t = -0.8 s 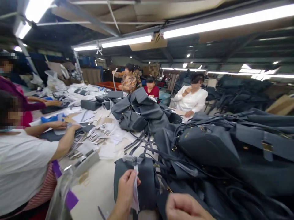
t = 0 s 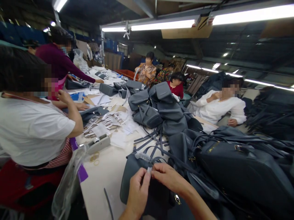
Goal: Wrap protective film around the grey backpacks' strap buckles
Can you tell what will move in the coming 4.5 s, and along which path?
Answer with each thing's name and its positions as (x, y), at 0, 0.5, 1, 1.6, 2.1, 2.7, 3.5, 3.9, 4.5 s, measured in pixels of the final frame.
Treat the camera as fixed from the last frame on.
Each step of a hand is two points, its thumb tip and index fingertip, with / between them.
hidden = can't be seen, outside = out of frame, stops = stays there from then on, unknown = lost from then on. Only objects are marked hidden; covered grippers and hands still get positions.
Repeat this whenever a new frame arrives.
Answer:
white protective film strip: (148, 174) (141, 191) (141, 192) (139, 193) (139, 193) (136, 196) (136, 194) (137, 185) (136, 204)
left hand: (151, 171)/(150, 182) (148, 169)/(145, 182) (147, 169)/(145, 180) (147, 168)/(145, 178) (146, 169)/(144, 180) (147, 174)/(143, 181) (146, 167)/(142, 179) (146, 164)/(140, 177) (147, 174)/(144, 189)
right hand: (151, 173)/(156, 179) (145, 172)/(147, 177) (148, 168)/(152, 173) (167, 176)/(159, 178) (170, 185)/(154, 176) (159, 189)/(146, 176) (160, 186)/(147, 179) (162, 186)/(156, 186) (148, 175)/(147, 181)

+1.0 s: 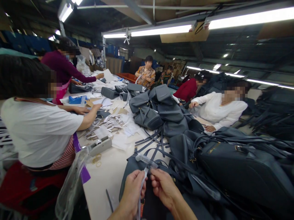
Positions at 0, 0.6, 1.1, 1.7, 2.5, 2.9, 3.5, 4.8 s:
white protective film strip: (142, 191) (139, 191) (139, 192) (137, 195) (136, 192) (137, 183) (136, 202) hidden
left hand: (147, 168)/(145, 180) (147, 167)/(145, 178) (145, 169)/(144, 179) (147, 173)/(143, 181) (146, 167)/(142, 179) (146, 163)/(140, 176) (147, 173)/(144, 188) (143, 180)/(148, 180)
right hand: (148, 168)/(152, 173) (165, 174)/(158, 176) (168, 182)/(153, 174) (158, 187)/(145, 175) (160, 186)/(147, 178) (162, 185)/(155, 185) (147, 174)/(147, 180) (146, 169)/(149, 181)

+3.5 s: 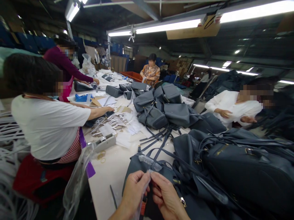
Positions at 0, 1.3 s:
left hand: (151, 171)/(148, 186) (147, 178)/(152, 179)

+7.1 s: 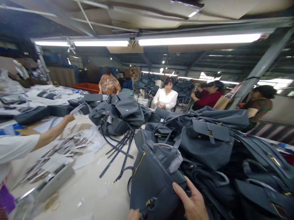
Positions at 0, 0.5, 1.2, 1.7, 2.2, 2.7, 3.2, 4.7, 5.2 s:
grey backpack: (155, 180) (155, 150) stops
grey backpack: hidden hidden (106, 217) outside outside outside outside outside outside

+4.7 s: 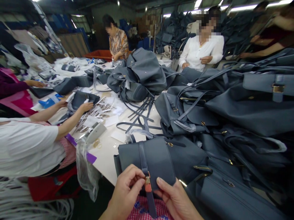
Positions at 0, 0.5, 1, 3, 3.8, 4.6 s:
left hand: (143, 177)/(144, 183) (142, 174)/(144, 179) (140, 174)/(143, 182) (140, 180)/(151, 200) (152, 188)/(158, 187) (168, 198)/(176, 196)
right hand: (158, 178)/(154, 168) (153, 178)/(153, 174) (153, 179)/(153, 174) (155, 174)/(154, 168) (154, 174)/(154, 176) (172, 193)/(170, 200)

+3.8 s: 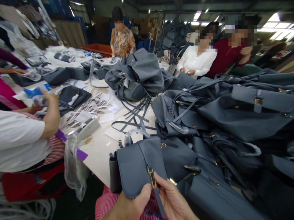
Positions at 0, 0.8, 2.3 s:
grey backpack: (139, 168) (145, 168) (144, 168)
left hand: (148, 185)/(153, 185) (164, 195)/(170, 193) (158, 194)/(163, 193)
right hand: (151, 172)/(150, 174) (167, 190)/(163, 197) (172, 180)/(168, 188)

